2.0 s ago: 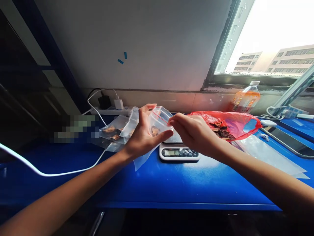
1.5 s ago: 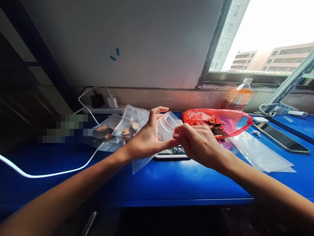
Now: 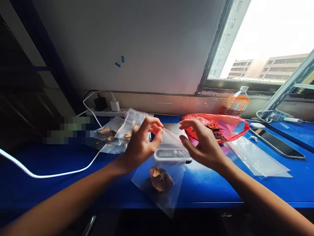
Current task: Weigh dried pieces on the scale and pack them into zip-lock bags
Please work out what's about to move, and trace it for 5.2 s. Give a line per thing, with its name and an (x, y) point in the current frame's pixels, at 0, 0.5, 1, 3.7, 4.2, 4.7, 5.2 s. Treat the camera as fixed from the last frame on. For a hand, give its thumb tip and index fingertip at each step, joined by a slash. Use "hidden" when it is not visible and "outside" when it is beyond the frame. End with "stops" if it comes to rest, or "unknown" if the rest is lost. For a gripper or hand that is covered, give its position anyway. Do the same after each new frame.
clear zip-lock bag with curled dried pieces: (161, 170) (157, 185) (153, 166) (142, 128) stops
left hand: (163, 133)/(161, 127) (172, 144)/(173, 137) (164, 127)/(151, 127) (147, 129)/(147, 123) (147, 129)/(148, 124) (147, 130)/(149, 124) (148, 132)/(150, 125)
right hand: (182, 138)/(180, 129) (176, 145)/(175, 135) (174, 140)/(173, 134) unknown

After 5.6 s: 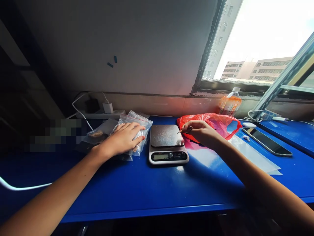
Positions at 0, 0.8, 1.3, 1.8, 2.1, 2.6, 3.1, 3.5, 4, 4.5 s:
tan and dark dried piece: (184, 131) (165, 132) stops
broad brown dried piece: hidden hidden hidden (206, 119) (205, 119) (176, 131) (174, 133) stops
left hand: (144, 136)/(146, 129) (144, 137)/(146, 130) (144, 137)/(145, 130) (142, 131)/(142, 124) (150, 138)/(150, 132) (148, 139)/(150, 129) (148, 140)/(151, 130) stops
right hand: (186, 133)/(184, 131) (208, 123)/(206, 124) (201, 132)/(198, 129) (205, 118)/(205, 117) (206, 117)/(205, 115) (177, 130)/(177, 128) (204, 125)/(202, 127) (195, 137)/(196, 138) (204, 127)/(203, 126) (202, 129)/(200, 130)

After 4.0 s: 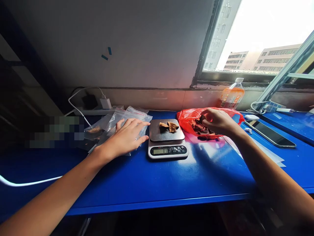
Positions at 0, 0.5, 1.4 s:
right hand: (204, 120)/(203, 119) (201, 122)/(200, 123) (176, 132)/(176, 132)

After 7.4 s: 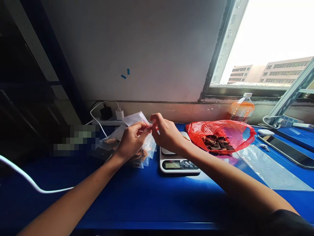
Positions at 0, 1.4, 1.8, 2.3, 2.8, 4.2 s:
clear zip-lock bag: (138, 123) (138, 125) (138, 123) (142, 124) (142, 124) (146, 126)
left hand: (153, 128)/(153, 130) (151, 130)/(152, 133) (152, 130)/(153, 134) (152, 130)/(154, 134) (153, 132)/(154, 135) (156, 135)/(152, 138)
right hand: (154, 127)/(150, 121) (154, 128)/(155, 129) (149, 135)/(155, 133) (155, 132)/(155, 136) (155, 132)/(156, 133) (149, 132)/(152, 137)

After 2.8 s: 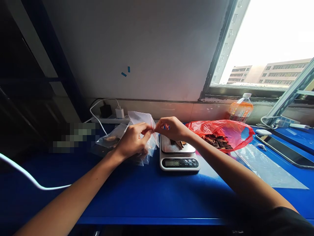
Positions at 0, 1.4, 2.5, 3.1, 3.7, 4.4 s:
clear zip-lock bag: (142, 123) (147, 124) (148, 124) (147, 128) (147, 127) (139, 120)
left hand: (153, 131)/(154, 134) (156, 133)/(152, 136) (149, 127)/(149, 129) (149, 134)/(149, 135) (148, 132)/(147, 134) (145, 127)/(144, 129)
right hand: (155, 130)/(157, 132) (149, 130)/(152, 135) (153, 132)/(153, 134) (156, 135)/(155, 137) (157, 134)/(156, 136) (161, 126)/(163, 128)

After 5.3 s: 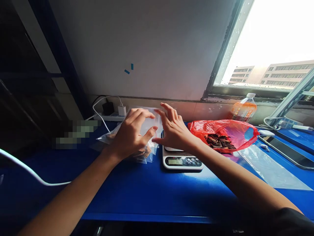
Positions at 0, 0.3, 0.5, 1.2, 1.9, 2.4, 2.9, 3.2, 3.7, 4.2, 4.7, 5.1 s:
clear zip-lock bag: (146, 125) (139, 120) (137, 131) (143, 135) (144, 136) (142, 137) (145, 138) (177, 143) (182, 164) (185, 180) (188, 187) (175, 164)
tan and dark dried piece: hidden hidden hidden hidden hidden hidden hidden hidden (171, 185) (174, 197) (178, 203) (164, 185)
broad brown dried piece: hidden hidden hidden (177, 134) (179, 123) (161, 121) (147, 147) (178, 164) (192, 183) (196, 194) (199, 199) (185, 181)
small brown dried piece: hidden hidden hidden hidden hidden hidden hidden hidden (182, 185) (186, 196) (190, 203) (175, 184)
left hand: (155, 127)/(155, 120) (163, 141)/(163, 111) (165, 153)/(170, 118) (163, 147)/(164, 116) (166, 147)/(160, 110) (166, 145)/(153, 103) (145, 121)/(140, 92) (153, 115)/(157, 111) (170, 134)/(168, 137) (175, 147)/(176, 151) (178, 147)/(179, 150) (167, 131)/(167, 134)
right hand: (154, 138)/(155, 110) (157, 134)/(156, 105) (159, 147)/(154, 117) (172, 138)/(173, 136) (176, 122)/(173, 123) (154, 130)/(160, 129) (169, 126)/(160, 120) (183, 124)/(186, 126) (190, 139)/(191, 137) (184, 151)/(181, 144) (185, 149)/(184, 148) (188, 139)/(189, 139)

